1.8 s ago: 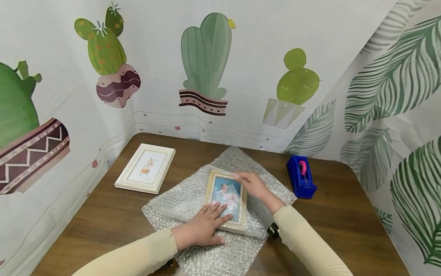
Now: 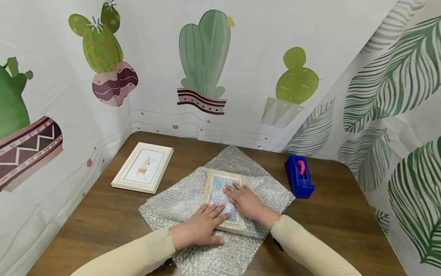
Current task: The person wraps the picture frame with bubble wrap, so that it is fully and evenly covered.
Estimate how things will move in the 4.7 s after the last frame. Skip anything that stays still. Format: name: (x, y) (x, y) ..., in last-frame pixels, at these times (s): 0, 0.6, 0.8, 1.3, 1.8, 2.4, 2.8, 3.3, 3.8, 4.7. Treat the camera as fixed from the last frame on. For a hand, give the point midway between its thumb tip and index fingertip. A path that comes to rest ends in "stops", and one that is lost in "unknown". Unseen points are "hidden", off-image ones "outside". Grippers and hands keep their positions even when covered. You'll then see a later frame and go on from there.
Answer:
left hand: (228, 229) (228, 232) (227, 225) (227, 217) stops
right hand: (228, 195) (228, 196) (228, 196) (227, 196) (228, 196) (243, 183) (257, 181) (264, 185) (270, 182) (251, 166)

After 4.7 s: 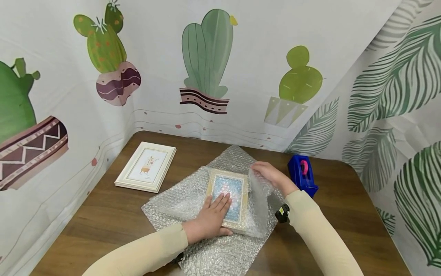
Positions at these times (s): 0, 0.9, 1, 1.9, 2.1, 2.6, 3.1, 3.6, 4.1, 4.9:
left hand: (232, 217) (232, 219) (233, 219) (231, 220) (230, 221) (246, 228) (234, 230) (235, 229) (236, 229) (199, 232)
right hand: (254, 166) (236, 172) (236, 173) (233, 179) (233, 179) (233, 179) (232, 181) (228, 187) stops

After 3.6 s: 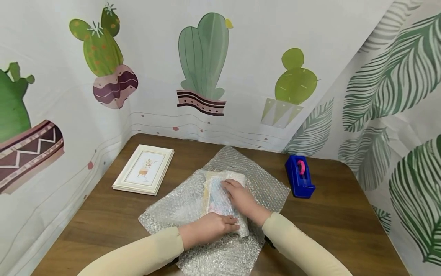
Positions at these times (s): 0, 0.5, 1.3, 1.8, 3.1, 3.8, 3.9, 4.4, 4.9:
bubble wrap sheet: (215, 202) (215, 202) (214, 202) (215, 202) (223, 202) stops
left hand: (234, 230) (234, 230) (198, 234) (194, 225) (223, 209) (238, 220) (239, 220) (238, 223) (202, 189)

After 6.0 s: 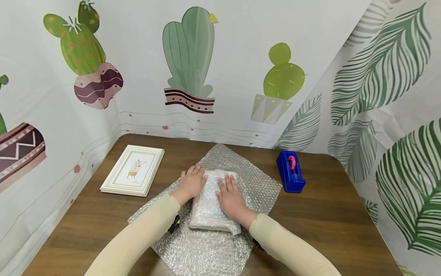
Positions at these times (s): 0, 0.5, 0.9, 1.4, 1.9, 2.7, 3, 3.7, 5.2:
left hand: (206, 172) (203, 179) (214, 212) (218, 218) (219, 218) (195, 204) (197, 206) (217, 218) unknown
right hand: (219, 186) (219, 186) (219, 186) (221, 186) (233, 197) (233, 199) (233, 200) (230, 203) unknown

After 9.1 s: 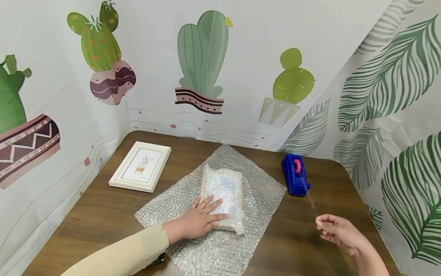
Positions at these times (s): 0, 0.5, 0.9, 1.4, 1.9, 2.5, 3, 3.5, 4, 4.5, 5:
strip of clear tape: (311, 202) (306, 205) (304, 209) (303, 207) (303, 205) (303, 206) (304, 208) (301, 209) (300, 204) (273, 190) (229, 191)
right hand: (320, 224) (308, 230) (306, 229) (305, 229) (305, 210) (301, 187) (303, 192) (297, 196) (298, 190) (267, 181) (223, 186)

